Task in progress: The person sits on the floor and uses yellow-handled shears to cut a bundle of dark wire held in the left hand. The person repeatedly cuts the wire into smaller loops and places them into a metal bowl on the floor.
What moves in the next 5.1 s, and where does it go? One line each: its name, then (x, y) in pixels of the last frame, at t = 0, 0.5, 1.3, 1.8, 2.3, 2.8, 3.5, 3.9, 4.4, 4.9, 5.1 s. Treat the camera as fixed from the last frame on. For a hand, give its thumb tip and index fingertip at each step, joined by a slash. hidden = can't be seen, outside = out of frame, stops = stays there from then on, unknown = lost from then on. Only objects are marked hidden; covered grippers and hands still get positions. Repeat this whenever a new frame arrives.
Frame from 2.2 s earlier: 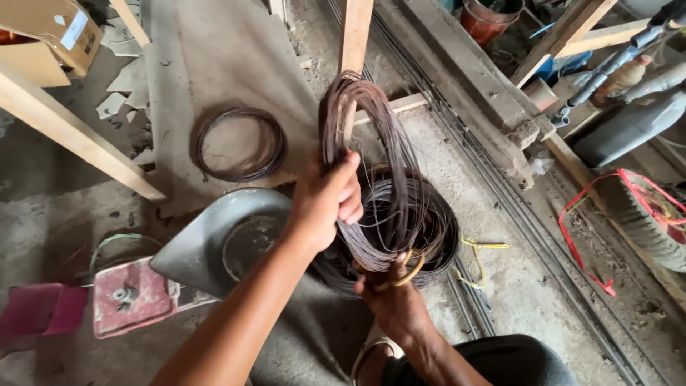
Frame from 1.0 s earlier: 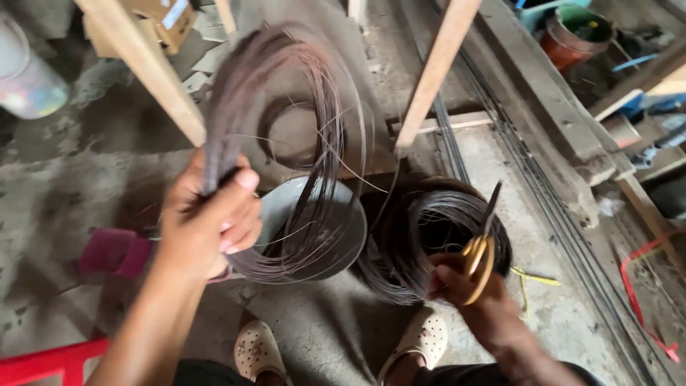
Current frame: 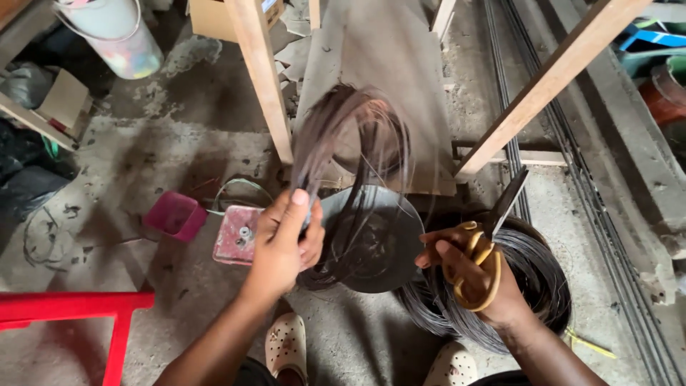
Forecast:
yellow-handled shears: (485, 241) (477, 240) (448, 235) (418, 208) (403, 195) (401, 192) (419, 186) (422, 178) (434, 188) (447, 187) (458, 186)
thick coil of dark wire: (348, 182) (315, 166) (329, 168) (336, 173) (342, 178) (342, 178) (341, 182) (326, 161) (308, 151) (287, 150) (283, 149)
thin coil of dark wire: hidden hidden hidden hidden hidden hidden (376, 182) (372, 182) (366, 179) stops
left hand: (301, 196)/(318, 217) (293, 196)/(299, 220) (317, 201)/(325, 202) (339, 210)/(338, 205) (357, 213)/(352, 211) (355, 221)/(355, 231) (355, 210)/(347, 226) (321, 190)/(322, 209) (295, 186)/(301, 217) (273, 189)/(284, 227) (269, 189)/(279, 226)
right hand: (441, 247)/(424, 241) (435, 241)/(419, 239) (411, 241)/(396, 227) (382, 209)/(369, 195) (366, 201)/(362, 198) (351, 201)/(358, 193) (363, 195)/(371, 184) (371, 190)/(374, 178) (383, 201)/(380, 187) (397, 200)/(394, 190) (406, 198)/(399, 188)

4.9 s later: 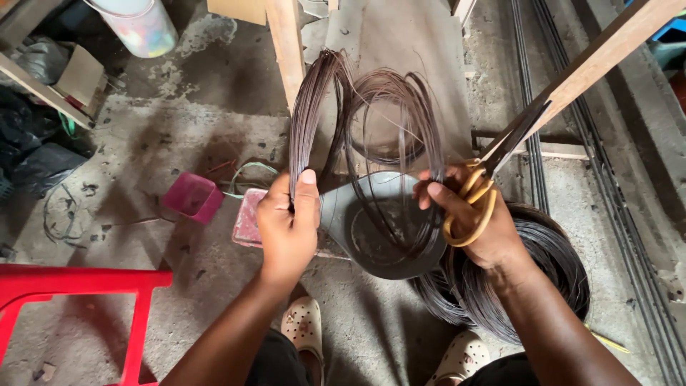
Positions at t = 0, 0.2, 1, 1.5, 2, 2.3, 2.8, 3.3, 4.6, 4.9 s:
yellow-handled shears: (482, 177) (493, 176) (548, 162) (581, 155) (639, 156) (654, 160) (606, 168) (630, 167) (354, 272) (359, 268)
thick coil of dark wire: (319, 134) (316, 133) (298, 134) (274, 130) (195, 108) (188, 102) (227, 115) (207, 110) (208, 112) (223, 113)
thin coil of dark wire: (393, 163) (399, 162) (422, 154) (437, 149) (528, 144) (537, 135) (464, 144) (511, 128) (396, 215) (396, 216)
left hand: (305, 174)/(314, 212) (301, 174)/(309, 212) (267, 167)/(283, 202) (223, 157)/(242, 187) (207, 154)/(226, 195) (193, 159)/(209, 188) (217, 163)/(228, 199) (209, 164)/(221, 198) (215, 165)/(236, 201) (224, 165)/(243, 201)
right hand: (428, 189)/(424, 178) (438, 187)/(430, 176) (488, 162)/(478, 151) (514, 157)/(529, 158) (559, 151)/(586, 163) (581, 151)/(610, 156) (536, 172)/(520, 157) (562, 154)/(587, 174) (355, 270)/(359, 266) (352, 271)/(359, 265)

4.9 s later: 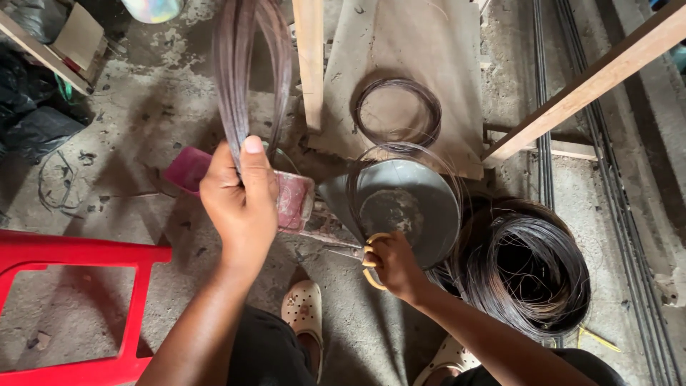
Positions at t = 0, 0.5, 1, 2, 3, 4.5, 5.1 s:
yellow-handled shears: (366, 256) (367, 254) (373, 253) (436, 199) (522, 175) (563, 190) (576, 210)
thick coil of dark wire: (251, 84) (269, 85) (269, 83) (269, 99) (285, 92) (405, 129) (404, 162)
left hand: (248, 141)/(265, 180) (255, 145)/(269, 183) (255, 147)/(269, 185) (256, 152)/(284, 163) (282, 154)/(288, 192) (314, 216)/(318, 260) (288, 128)/(298, 154)
right hand: (359, 259)/(366, 253) (363, 264)/(369, 249) (370, 259)/(373, 247) (400, 203)/(402, 203) (477, 177)/(471, 174) (527, 183)/(517, 163) (540, 209)/(509, 185)

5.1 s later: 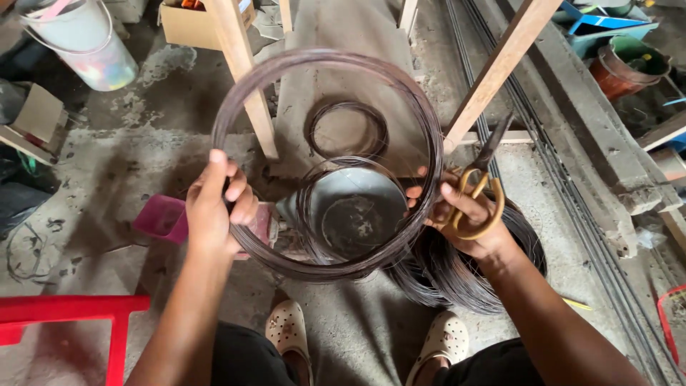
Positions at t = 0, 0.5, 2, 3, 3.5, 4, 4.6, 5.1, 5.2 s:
yellow-handled shears: (479, 179) (493, 172) (620, 183) (630, 192) (621, 181) (616, 164) (656, 183) (669, 216) (667, 219)
thick coil of dark wire: (327, 165) (341, 162) (450, 136) (493, 130) (498, 124) (489, 130) (542, 127) (580, 115) (580, 115)
thin coil of dark wire: (354, 214) (354, 214) (354, 214) (352, 220) (359, 221) (366, 216) (410, 223) (428, 203) (417, 188)
left hand: (218, 153)/(232, 173) (246, 165)/(262, 183) (320, 205)/(319, 199) (307, 208)/(282, 189) (324, 192)/(319, 197) (378, 177)/(366, 190) (415, 179)/(426, 184) (408, 155)/(424, 159) (383, 148)/(402, 149)
right hand: (450, 184)/(427, 170) (461, 177)/(432, 160) (562, 173)/(593, 161) (578, 161)/(590, 164) (571, 156)/(583, 163) (559, 153)/(568, 172) (605, 154)/(606, 169) (649, 164)/(639, 190) (657, 167)/(647, 186)

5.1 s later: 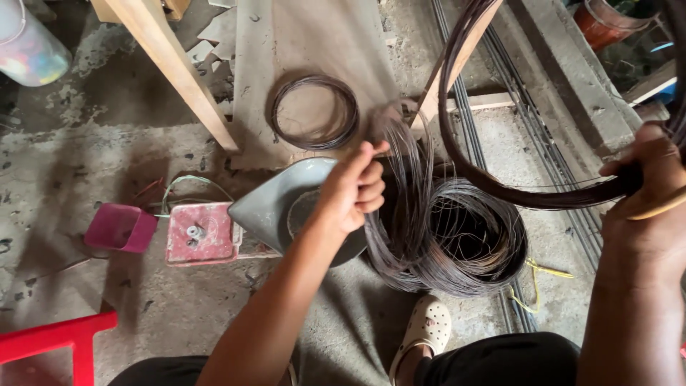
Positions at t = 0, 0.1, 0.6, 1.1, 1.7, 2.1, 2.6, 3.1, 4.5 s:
yellow-handled shears: (662, 204) (660, 207) (637, 200) (617, 198) (612, 206) (611, 224) (547, 241) (459, 299) (505, 295)
thick coil of dark wire: (563, 86) (563, 86) (538, 87) (521, 91) (503, 101) (473, 115) (409, 269) (398, 317) (451, 319)
thin coil of dark wire: (399, 193) (385, 178) (310, 195) (317, 214) (325, 213) (324, 213) (320, 215) stops
left hand: (368, 146)/(387, 148) (337, 140)/(360, 139) (229, 201)/(241, 189) (252, 231)/(262, 240) (266, 234)/(260, 239) (263, 233)/(246, 231) (192, 235)/(207, 213) (374, 335)/(354, 318) (440, 355)/(417, 333)
right hand: (642, 142)/(630, 174) (651, 146)/(639, 168) (620, 135)/(615, 141) (611, 138)/(594, 145) (585, 141)/(586, 149) (583, 158)/(586, 171) (498, 272)/(500, 249) (432, 317)/(451, 309) (498, 311)/(478, 293)

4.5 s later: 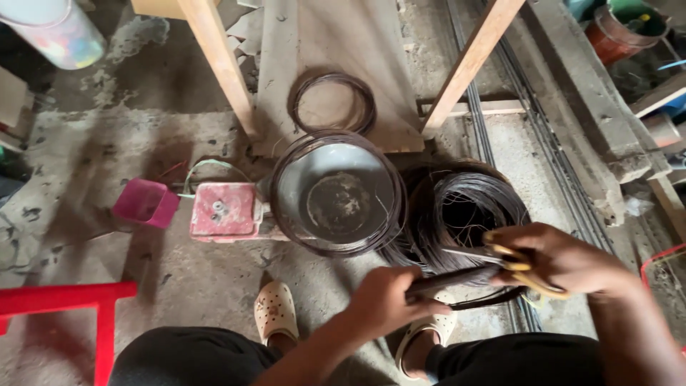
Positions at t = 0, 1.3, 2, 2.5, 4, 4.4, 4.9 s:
yellow-handled shears: (506, 263) outside outside outside outside outside outside
thick coil of dark wire: (456, 284) (656, 185) outside outside outside outside outside
small coil of black wire: (478, 210) (478, 210) (467, 212) (479, 210) (461, 224) (461, 224) (471, 213)
left hand: (444, 314)/(423, 297) (458, 270)/(453, 270) (449, 264)/(454, 256) (489, 262)/(465, 248) (444, 276)/(471, 264) (444, 268)/(463, 260) (466, 270)/(468, 256)
right hand: (499, 278)/(481, 261) outside outside outside outside outside outside

